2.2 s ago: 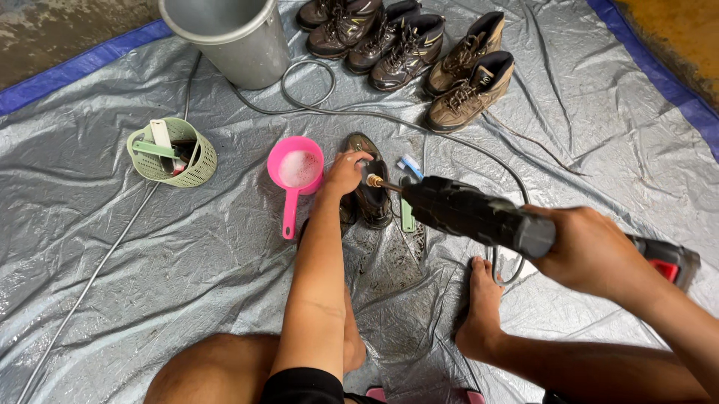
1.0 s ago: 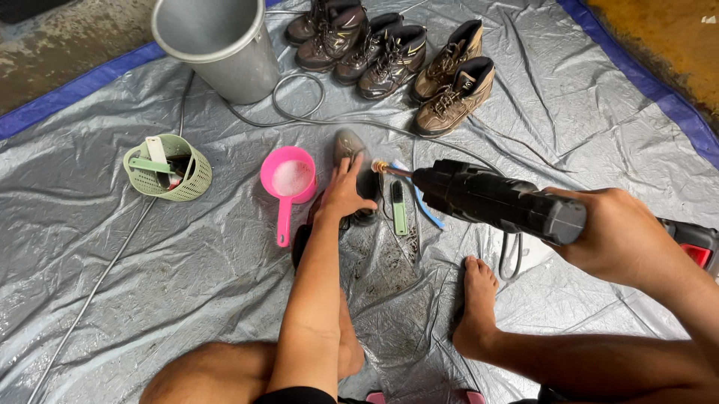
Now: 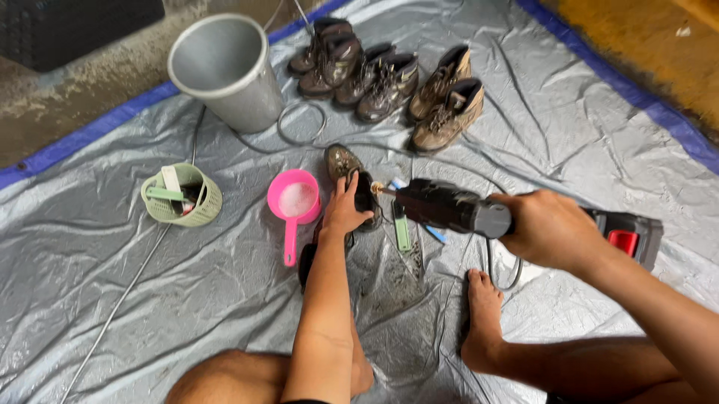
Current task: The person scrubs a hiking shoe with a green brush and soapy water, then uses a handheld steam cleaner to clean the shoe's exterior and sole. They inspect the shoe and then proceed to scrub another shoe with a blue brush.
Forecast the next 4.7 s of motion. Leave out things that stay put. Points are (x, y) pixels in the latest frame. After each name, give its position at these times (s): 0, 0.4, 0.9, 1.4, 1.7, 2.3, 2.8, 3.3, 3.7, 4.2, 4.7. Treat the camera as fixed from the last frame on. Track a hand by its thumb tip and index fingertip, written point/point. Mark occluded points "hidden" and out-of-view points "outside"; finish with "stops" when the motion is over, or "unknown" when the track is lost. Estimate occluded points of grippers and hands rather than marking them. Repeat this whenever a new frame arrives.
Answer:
olive-brown hiking boot: (353, 185) (354, 186) (354, 185) (357, 178) (351, 164) stops
black cordless spray cleaner gun: (461, 210) (464, 214) (467, 216) (488, 212) (493, 219) (490, 223) (490, 225) (500, 230) (504, 201) (499, 215) (502, 232)
left hand: (371, 214)/(356, 172) (371, 216)/(355, 172) (373, 215)/(357, 170) (371, 205)/(363, 164) (362, 203)/(360, 163) (362, 203)/(364, 164) (360, 201)/(365, 165) (361, 202)/(366, 166) (362, 201)/(366, 166) (360, 200)/(365, 165) (366, 205)/(368, 163)
right hand: (512, 228)/(496, 224) (513, 233)/(502, 226) (518, 236)/(509, 228) (553, 240)/(536, 237) (557, 244)/(541, 245) (557, 246)/(533, 241) (553, 243)/(537, 238) (559, 249)/(548, 242) (532, 236)/(546, 227) (558, 241)/(540, 226) (564, 250)/(549, 240)

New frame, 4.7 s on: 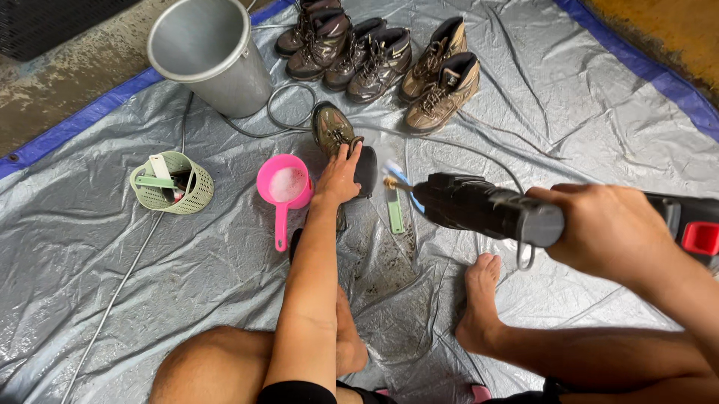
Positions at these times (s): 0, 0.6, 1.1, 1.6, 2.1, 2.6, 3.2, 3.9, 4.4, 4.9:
olive-brown hiking boot: (343, 145) (341, 146) (341, 144) (345, 139) (340, 150) (339, 156) (326, 100) (312, 91) (326, 85) (335, 72)
black cordless spray cleaner gun: (492, 210) (490, 212) (473, 212) (412, 194) (403, 185) (395, 191) (421, 172) (451, 184) (449, 194) (442, 177)
left hand: (358, 185)/(359, 142) (353, 186)/(358, 148) (353, 167)/(356, 146) (354, 163)/(361, 139) (337, 154)/(325, 128) (333, 183)/(361, 182) (323, 142)/(338, 141) (292, 132)/(279, 128) (304, 108)/(250, 86) (320, 107)/(294, 117)
right hand: (556, 228)/(541, 217) (554, 232)/(531, 212) (514, 238)/(498, 203) (443, 215)/(432, 194) (419, 212)/(425, 197) (405, 216)/(410, 214) (436, 201)/(451, 201) (455, 217)/(462, 221) (441, 226)/(446, 223) (429, 212)/(435, 209)

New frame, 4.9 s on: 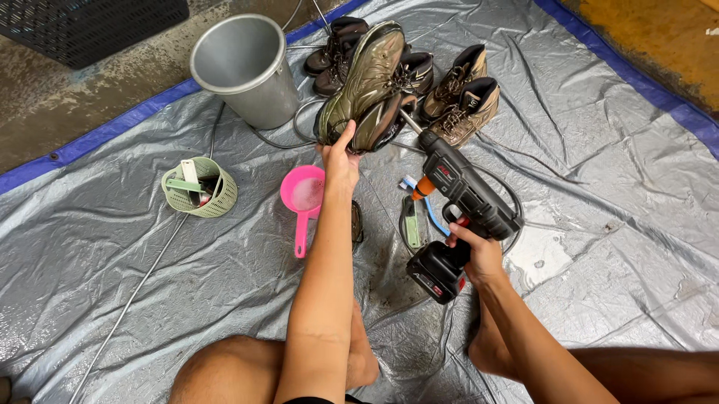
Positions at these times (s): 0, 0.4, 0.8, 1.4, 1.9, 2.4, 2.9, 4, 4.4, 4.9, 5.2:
olive-brown hiking boot: (366, 90) (357, 99) (367, 92) (379, 94) (351, 83) (370, 85) (365, 86) (362, 100) (363, 104) (364, 121) (374, 132)
black cordless spray cleaner gun: (464, 193) (466, 193) (467, 192) (470, 186) (484, 197) (482, 190) (479, 182) (494, 189) (447, 174) (451, 201) (461, 197)
left hand: (351, 121)/(324, 130) (338, 128)/(302, 125) (352, 124)/(320, 126) (364, 132)/(331, 133) (333, 123)/(285, 93) (346, 134)/(323, 121) (343, 143)/(328, 136) (332, 143)/(305, 122) (343, 142)/(345, 139) (345, 150)/(345, 152) (352, 147)/(312, 140)
right hand: (450, 226)/(456, 223) (456, 228)/(463, 224) (450, 224)/(459, 222) (454, 224)/(462, 221) (475, 233)/(479, 228) (468, 225)/(472, 221) (466, 218)/(472, 212) (483, 223)/(486, 221) (465, 211)/(475, 194) (477, 202)/(480, 200) (490, 203)/(489, 196)

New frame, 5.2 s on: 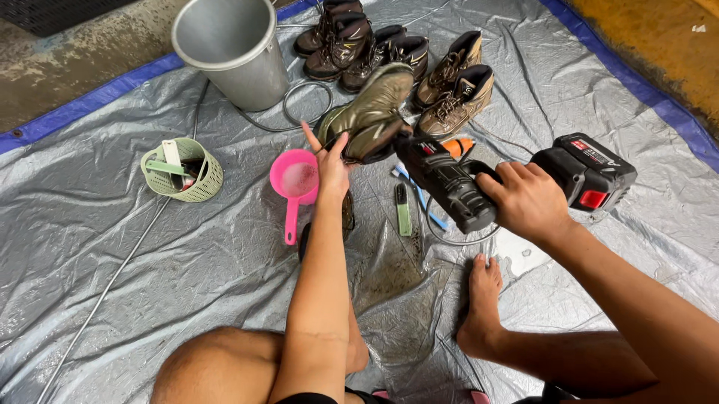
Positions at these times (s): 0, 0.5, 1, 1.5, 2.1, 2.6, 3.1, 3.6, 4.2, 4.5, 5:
olive-brown hiking boot: (367, 116) (375, 134) (374, 110) (367, 68) (357, 70) (352, 75) (358, 107) (355, 159) (346, 160) stops
black cordless spray cleaner gun: (455, 184) (457, 206) (475, 193) (521, 184) (530, 173) (530, 176) (502, 181) (448, 196) (455, 184) (458, 182) (467, 199)
left hand: (345, 130)/(302, 123) (367, 134)/(361, 114) (360, 113)/(343, 87) (326, 117)/(279, 101) (322, 131)/(315, 111) (317, 102)/(274, 76) (347, 106)/(306, 94) (350, 143)/(316, 148) (342, 149)/(301, 148) (335, 149)/(299, 150) (321, 149)/(305, 151)
right hand: (484, 190)/(483, 183) (488, 211)/(483, 205) (503, 222)/(506, 203) (507, 216)/(509, 215) (522, 210)/(528, 212) (525, 206)/(533, 207) (513, 211)/(514, 187) (485, 211)/(468, 197) (475, 214)/(488, 203) (481, 212)/(513, 212) (491, 232)/(527, 239)

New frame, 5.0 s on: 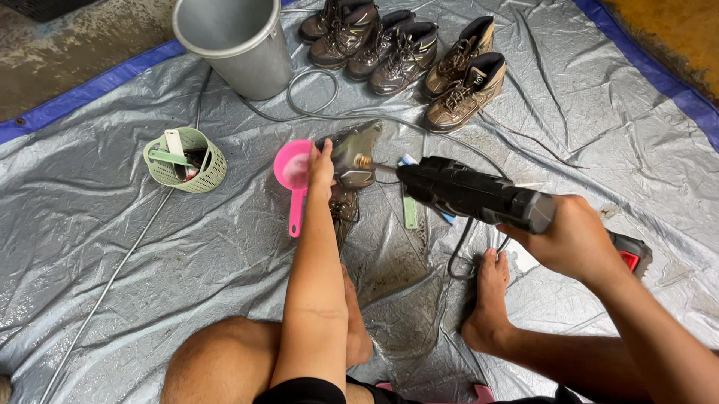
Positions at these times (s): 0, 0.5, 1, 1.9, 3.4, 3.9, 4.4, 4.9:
olive-brown hiking boot: (351, 154) (349, 153) (350, 152) (353, 153) (363, 130) (358, 134) (366, 155) (369, 128)
black cordless spray cleaner gun: (479, 194) (480, 209) (479, 208) (484, 211) (517, 192) (494, 201) (518, 195) (491, 157)
left hand: (327, 140)/(311, 141) (340, 148)/(314, 151) (340, 159)/(312, 153) (336, 137)/(316, 149) (360, 146)/(350, 108) (332, 137)/(321, 136) (355, 166)/(340, 186) (362, 134)/(348, 130)
right hand: (503, 229)/(540, 236) (506, 241)/(536, 245) (507, 243)/(520, 244) (525, 240)/(521, 237) (532, 228)/(539, 222) (515, 236)/(532, 242) (528, 237)/(535, 234) (485, 196)/(510, 202)

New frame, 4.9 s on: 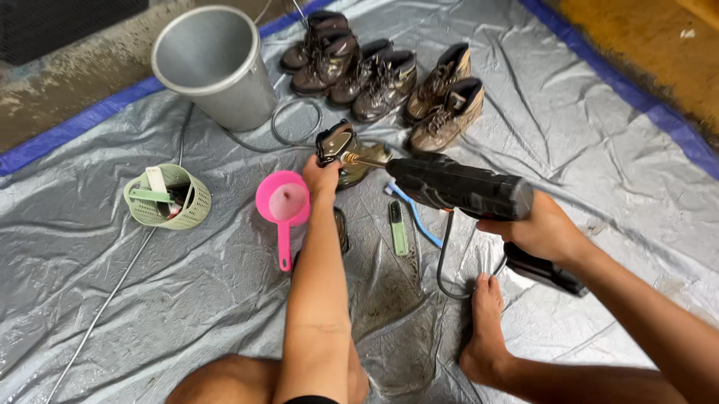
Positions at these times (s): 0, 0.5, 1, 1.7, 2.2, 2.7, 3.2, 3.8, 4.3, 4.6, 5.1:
olive-brown hiking boot: (348, 155) (326, 145) (327, 155) (327, 178) (332, 190) (334, 183) (353, 202) (350, 201) (355, 166) (332, 150) (316, 160)
black cordless spray cleaner gun: (465, 187) (427, 188) (435, 177) (469, 188) (497, 202) (499, 194) (513, 186) (432, 207) (443, 245) (434, 243) (439, 240)
left hand: (342, 161)/(328, 157) (318, 151)/(305, 120) (325, 178)/(305, 140) (318, 190)/(308, 179) (321, 196)/(290, 175) (335, 192)/(287, 165) (338, 222)/(336, 178) (348, 222)/(331, 203) (346, 185)/(325, 172) (331, 164)/(301, 161) (308, 164)/(296, 169)
right hand: (462, 226)/(487, 231) (480, 207)/(451, 182) (471, 194)/(480, 193) (528, 211)/(518, 206) (536, 231)/(545, 225) (558, 213)/(532, 199) (551, 215)/(557, 201) (474, 222)/(457, 206) (488, 254)/(472, 242) (468, 256)/(460, 247) (469, 268)/(470, 251)

